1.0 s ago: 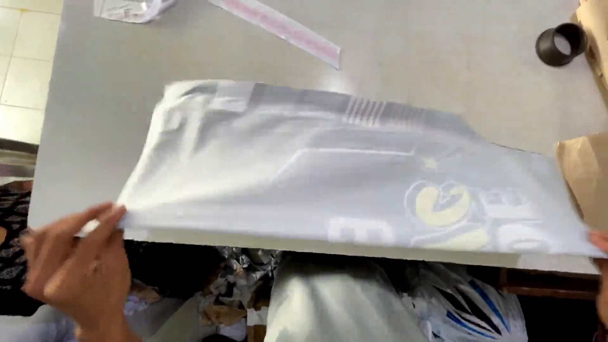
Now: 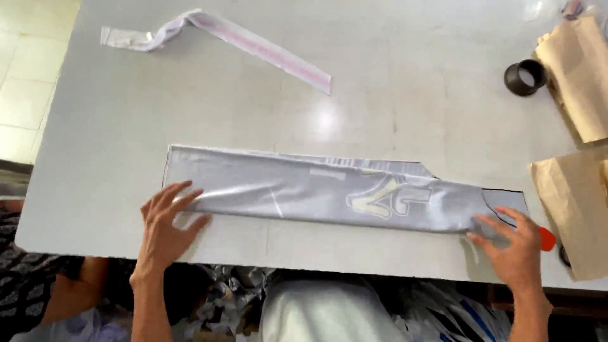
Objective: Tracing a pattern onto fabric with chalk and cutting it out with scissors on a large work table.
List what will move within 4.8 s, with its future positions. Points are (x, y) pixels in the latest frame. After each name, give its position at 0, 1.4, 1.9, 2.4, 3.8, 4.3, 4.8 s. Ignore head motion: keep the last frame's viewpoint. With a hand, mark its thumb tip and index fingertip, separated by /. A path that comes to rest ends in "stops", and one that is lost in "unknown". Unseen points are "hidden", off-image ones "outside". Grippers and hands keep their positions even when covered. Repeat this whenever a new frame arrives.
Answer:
light gray printed jersey fabric panel: (342, 190) (433, 301) outside outside hidden hidden hidden
left hand: (208, 219)/(203, 191) (397, 274)/(406, 269) unknown
right hand: (470, 237)/(479, 218) (502, 335)/(479, 314) unknown

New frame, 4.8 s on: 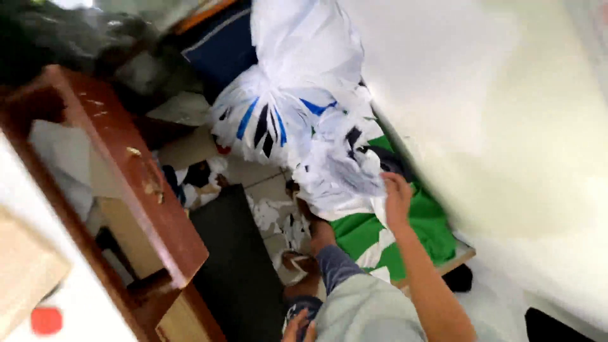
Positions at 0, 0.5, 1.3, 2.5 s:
crumpled white-gray fabric piece: (350, 176) outside outside outside
left hand: (314, 318)/(306, 308) outside outside outside
right hand: (387, 183)/(382, 177) outside outside unknown

